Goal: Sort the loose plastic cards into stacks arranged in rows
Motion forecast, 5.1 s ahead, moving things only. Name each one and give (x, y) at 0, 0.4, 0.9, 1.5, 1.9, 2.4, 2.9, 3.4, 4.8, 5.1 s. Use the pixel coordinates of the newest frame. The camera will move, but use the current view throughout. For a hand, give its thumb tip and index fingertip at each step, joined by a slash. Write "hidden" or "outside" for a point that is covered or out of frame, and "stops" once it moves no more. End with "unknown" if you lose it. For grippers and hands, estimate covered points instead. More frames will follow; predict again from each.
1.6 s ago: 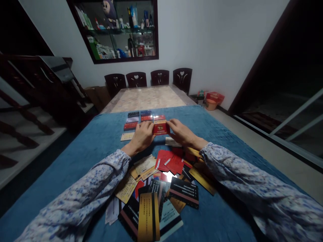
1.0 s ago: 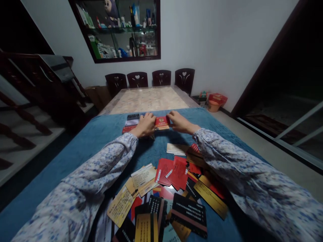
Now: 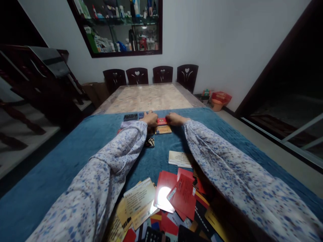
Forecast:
gold card: hidden hidden hidden hidden (206, 172) (206, 172) (206, 172) (206, 172) (206, 179) (205, 178)
left hand: (155, 125)/(156, 124) (154, 126)/(156, 125) (155, 125)/(158, 124) (157, 122)/(159, 122) (161, 126)/(163, 126) (171, 145)/(176, 144) (187, 161)/(194, 158) (203, 181)/(205, 170) (197, 186)/(198, 187) (195, 179)/(196, 185)
right hand: (168, 124)/(167, 121) (169, 123)/(166, 122) (169, 124)/(166, 123) (174, 122)/(169, 119) (182, 124)/(176, 123) (196, 141)/(191, 141) (210, 158)/(205, 156) (214, 179)/(208, 167) (220, 190)/(209, 184) (221, 184)/(212, 183)

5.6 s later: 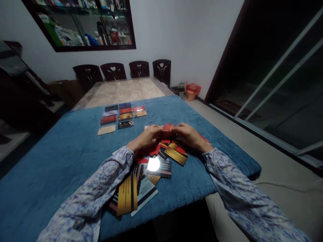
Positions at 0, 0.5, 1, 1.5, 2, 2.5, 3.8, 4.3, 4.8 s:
gold card: (168, 133) (167, 132) (164, 128) (157, 128) (150, 129) (149, 130) (146, 128) (138, 123) (126, 120)
left hand: (159, 137)/(165, 136) (157, 134)/(162, 135) (155, 132)/(161, 130) (151, 128)/(155, 127) (143, 133)/(148, 125) (141, 133)/(144, 129) (142, 135)/(144, 126) (133, 131)/(137, 121) (124, 127)/(126, 118)
right hand: (176, 133)/(170, 133) (173, 135)/(169, 135) (171, 129)/(169, 129) (157, 127)/(156, 126) (158, 130)/(153, 127) (156, 132)/(152, 127) (156, 132)/(152, 125) (149, 128)/(145, 120) (137, 124)/(134, 117)

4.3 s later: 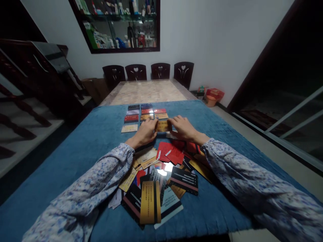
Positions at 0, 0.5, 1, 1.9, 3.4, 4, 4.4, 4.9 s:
gold card: (163, 125) (151, 120) (147, 115) stops
left hand: (155, 132)/(159, 122) (145, 127)/(148, 118) (143, 122)/(145, 116) (142, 122)/(144, 119) (144, 120)/(148, 115) (157, 128)/(162, 123) (167, 133)/(171, 130) (169, 138)/(170, 137)
right hand: (171, 131)/(167, 122) (159, 125)/(155, 118) (154, 120)/(153, 116) (152, 121)/(153, 118) (159, 117)/(158, 115) (175, 123)/(174, 124) (179, 130)/(177, 128) (178, 139)/(178, 135)

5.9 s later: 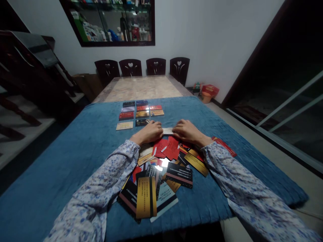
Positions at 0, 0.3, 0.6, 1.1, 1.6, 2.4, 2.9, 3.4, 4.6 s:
black card with white back: (168, 131) (168, 130) (167, 130) (167, 129) (166, 128) (166, 125) (164, 124) (151, 121) (143, 122)
left hand: (163, 134)/(160, 135) (163, 133)/(159, 135) (161, 130)/(160, 134) (157, 127)/(162, 130) (158, 127)/(162, 126) (157, 130)/(162, 121) (154, 127)/(159, 119) (144, 127)/(148, 116) (137, 127)/(140, 123)
right hand: (173, 134)/(172, 133) (172, 132)/(172, 133) (173, 129)/(171, 131) (173, 127)/(169, 127) (173, 128)/(169, 125) (173, 130)/(168, 121) (171, 128)/(167, 119) (159, 126)/(155, 116) (151, 126)/(149, 123)

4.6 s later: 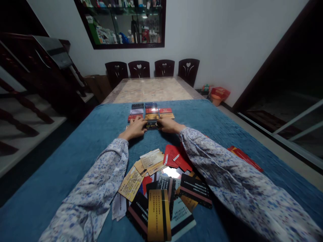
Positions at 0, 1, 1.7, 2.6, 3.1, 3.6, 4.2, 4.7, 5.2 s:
red plastic card: (185, 147) (185, 147) (185, 147) (171, 147) (169, 144) (167, 144) (167, 142) stops
left hand: (146, 130)/(149, 126) (145, 130)/(149, 127) (163, 146)/(165, 139) (165, 145)/(166, 137) (164, 144)/(161, 143) (167, 153)/(158, 149) (162, 146)/(160, 145) (160, 144)/(159, 146) (158, 144)/(158, 147)
right hand: (160, 129)/(158, 126) (161, 128)/(158, 125) (174, 136)/(170, 135) (175, 144)/(169, 142) (171, 147)/(167, 142) (171, 147)/(168, 143) (170, 144)/(167, 141) (171, 143)/(170, 144) (171, 146)/(170, 144)

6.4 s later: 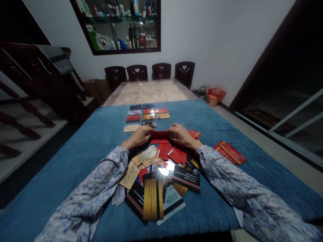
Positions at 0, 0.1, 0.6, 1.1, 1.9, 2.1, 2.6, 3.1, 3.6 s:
red plastic card: (160, 134) (160, 134) (160, 131) (159, 131) (159, 132) (159, 132) (159, 131) (159, 128) (160, 123)
left hand: (150, 134)/(155, 134) (150, 134)/(155, 134) (152, 134)/(156, 134) (156, 131)/(159, 130) (150, 133)/(153, 133) (150, 133)/(154, 129) (151, 135)/(155, 129) (152, 134)/(156, 126) (152, 129)/(155, 120)
right hand: (168, 135)/(167, 136) (168, 136)/(167, 137) (167, 130)/(166, 131) (162, 128)/(162, 128) (165, 130)/(162, 130) (166, 130)/(162, 128) (167, 133)/(163, 127) (167, 131)/(163, 123) (169, 125)/(164, 119)

